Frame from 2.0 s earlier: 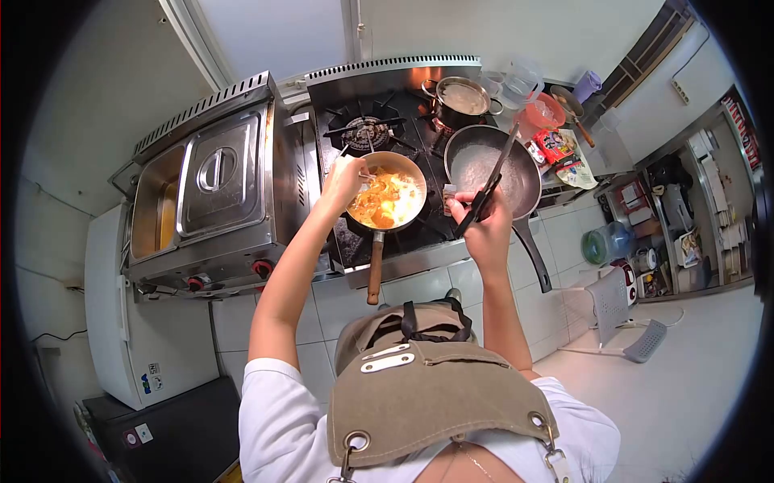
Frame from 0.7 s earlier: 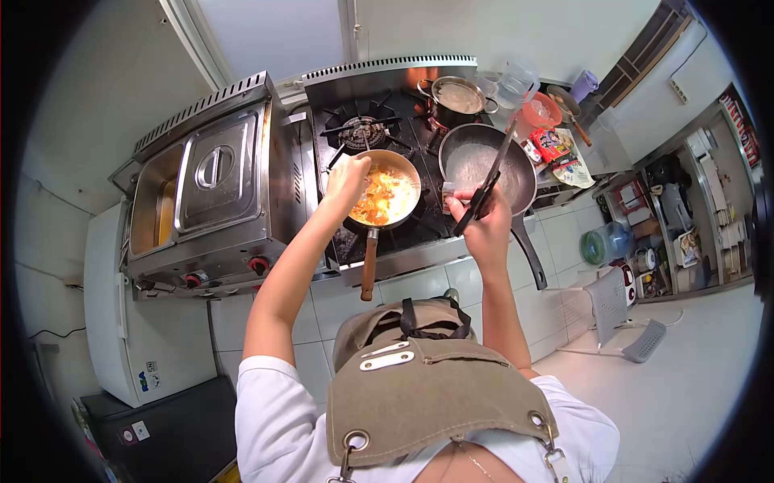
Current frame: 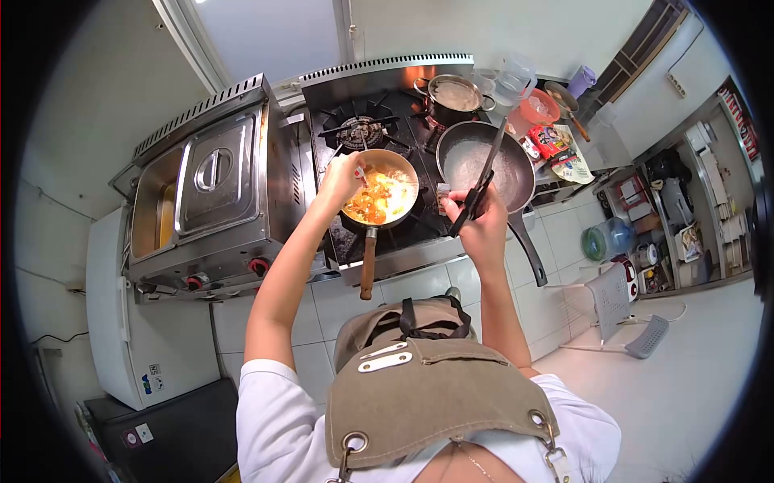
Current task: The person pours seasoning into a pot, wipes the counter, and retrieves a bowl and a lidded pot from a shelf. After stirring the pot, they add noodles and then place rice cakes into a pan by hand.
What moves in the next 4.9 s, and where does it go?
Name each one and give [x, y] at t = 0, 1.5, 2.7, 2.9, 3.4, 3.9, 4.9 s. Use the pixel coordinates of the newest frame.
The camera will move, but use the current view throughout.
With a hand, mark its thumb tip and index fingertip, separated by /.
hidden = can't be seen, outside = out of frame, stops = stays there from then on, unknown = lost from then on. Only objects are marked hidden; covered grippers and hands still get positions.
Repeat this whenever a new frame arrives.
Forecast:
silver seasoning packet: [360, 176] [358, 177] [460, 198] [493, 196] [504, 189] [484, 194] [494, 200]
black kitchen scissors: [484, 180] [486, 184] [509, 193] [540, 207] [583, 185] [577, 158] [576, 154]
left hand: [363, 182]/[362, 170] [366, 180]/[359, 172] [457, 205]/[461, 204] [496, 206]/[501, 210] [500, 185]/[504, 190] [482, 192]/[486, 194] [492, 198]/[498, 204]
right hand: [448, 201]/[463, 196] [448, 206]/[465, 200] [460, 211]/[484, 210] [497, 215]/[514, 217] [571, 190]/[570, 194] [575, 170]/[578, 169] [531, 147]/[530, 146]

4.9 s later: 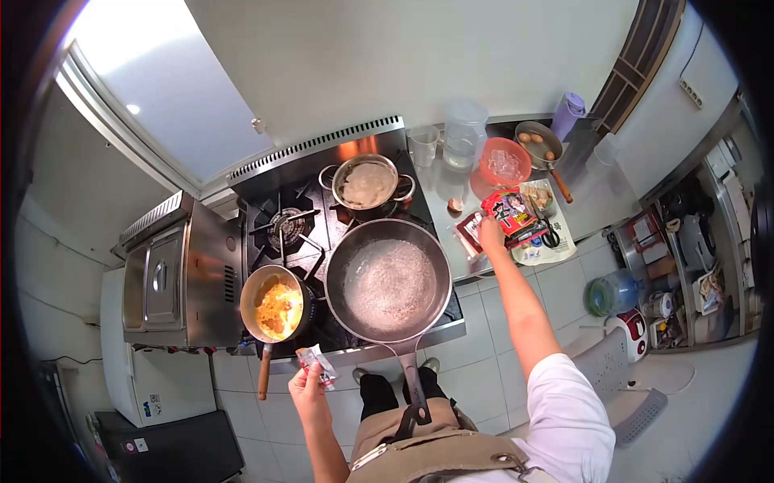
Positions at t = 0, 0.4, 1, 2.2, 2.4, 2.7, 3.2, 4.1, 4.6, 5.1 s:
silver seasoning packet: [317, 365] [314, 368] [326, 368] [172, 442] [164, 452] [157, 469] outside hidden hidden hidden
small red and silver sachet: [475, 228] [471, 219] [448, 208] [170, 436] [160, 446] [151, 462] outside hidden hidden hidden
left hand: [313, 363]/[322, 368] [312, 368]/[321, 373] [322, 368]/[330, 368] [171, 443]/[168, 432] [165, 454]/[166, 447] [158, 469]/[159, 465] outside unknown
right hand: [482, 225]/[483, 223] [473, 218]/[478, 210] [451, 203]/[455, 195] [170, 442]/[169, 432] [159, 451]/[160, 445] [153, 467]/[154, 463] outside unknown

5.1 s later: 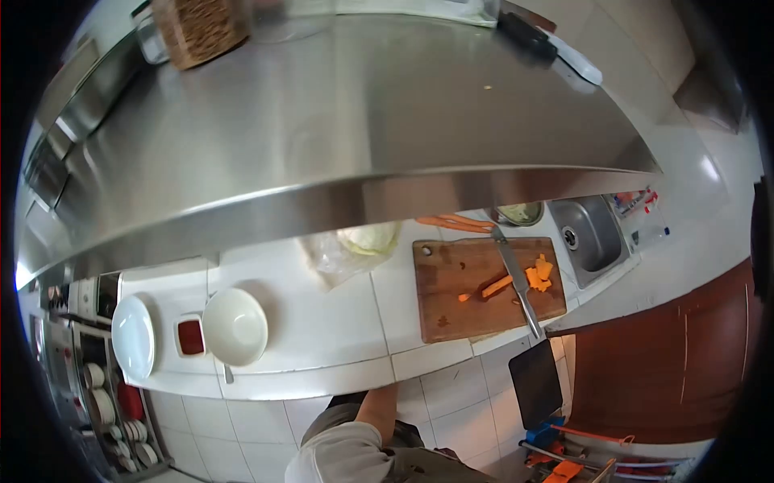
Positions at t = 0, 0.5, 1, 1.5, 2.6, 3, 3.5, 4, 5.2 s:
metal spoon: [227, 371] [227, 371] [207, 331] [224, 321] [245, 329] [160, 343] [143, 450] [90, 330] hidden
white bowl: [235, 326] [235, 326] [241, 319] [285, 316] [260, 327] stops
square dish of red sauce: [190, 336] [190, 336] [190, 336] [190, 336] [190, 336] [190, 336] [194, 336] [228, 345] [228, 345]
left hand: [404, 342]/[401, 344] [300, 424]/[302, 418] [217, 364]/[207, 360] [228, 351]/[232, 352] [239, 349]/[233, 341] [157, 361]/[160, 359] [124, 436]/[128, 430] [81, 315]/[84, 312] [88, 227]/[89, 228]
right hand: [431, 449]/[433, 452] [386, 417]/[387, 423] [263, 334]/[269, 328] [308, 330]/[324, 314] [204, 357]/[202, 332] [192, 365]/[180, 331] [204, 361]/[170, 322] [170, 286]/[179, 277] [172, 171]/[171, 170]

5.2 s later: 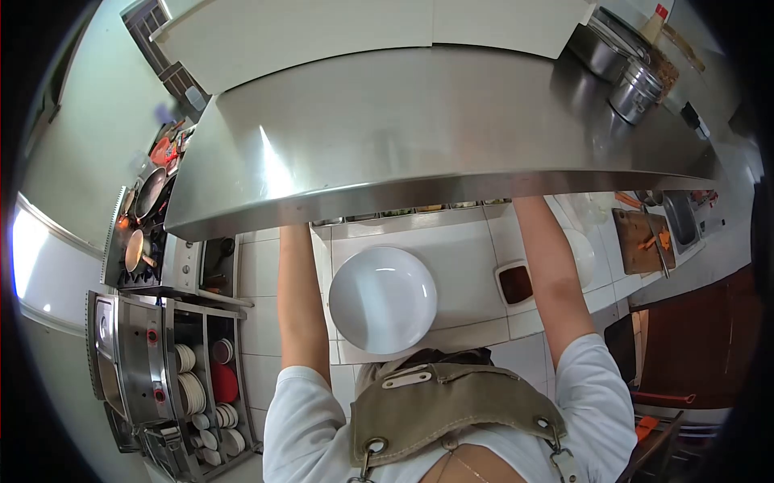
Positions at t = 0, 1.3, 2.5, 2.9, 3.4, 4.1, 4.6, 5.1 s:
metal spoon: hidden [270, 317] [268, 333] [268, 334] [269, 334] [273, 328] [284, 316] [281, 325]
pinch of green garnish: hidden hidden hidden hidden hidden [510, 255] [516, 287] [517, 287]
left hand: [283, 163]/[286, 164] [251, 297]/[255, 298] [248, 316]/[251, 317] [248, 318]/[252, 319] [250, 318]/[253, 316] [252, 309]/[256, 319] [263, 294]/[268, 298] [261, 306]/[265, 307]
right hand: [512, 121]/[504, 119] [412, 146]/[404, 146] [414, 147]/[406, 146] [415, 147]/[408, 145] [414, 146]/[408, 144] [517, 253]/[515, 249] [522, 286]/[523, 281] [527, 287]/[523, 279]

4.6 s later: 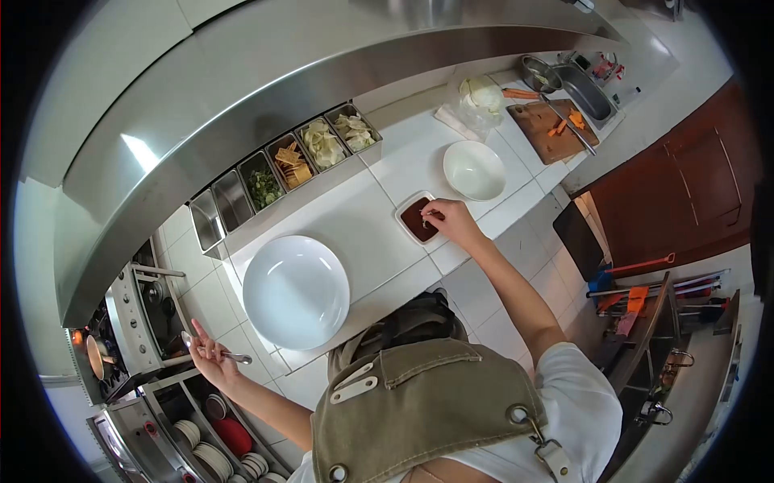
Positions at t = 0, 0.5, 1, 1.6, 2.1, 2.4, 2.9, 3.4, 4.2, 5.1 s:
metal spoon: [218, 350] [221, 360] [208, 346] [181, 239] [186, 269] [190, 287] [198, 318] [215, 359] [297, 360] [298, 395]
white bowl: [474, 170] [474, 170] [474, 170] [474, 170] [474, 170] [474, 170] [474, 170] [478, 170] [502, 189] [499, 189]
left hand: [190, 339]/[196, 341] [195, 351]/[200, 351] [182, 335]/[186, 334] [154, 218]/[160, 216] [146, 201]/[153, 195] [148, 202]/[155, 195] [175, 300]/[186, 297] [185, 353]/[194, 351] [267, 344]/[280, 346] [271, 386]/[275, 379]
right hand: [428, 218]/[427, 213] [434, 217]/[425, 211] [436, 194]/[424, 183] [358, 82]/[357, 79] [346, 77]/[346, 75] [352, 73]/[351, 72] [476, 150]/[484, 145] [496, 188]/[493, 187] [512, 209]/[505, 207] [434, 237]/[422, 248]

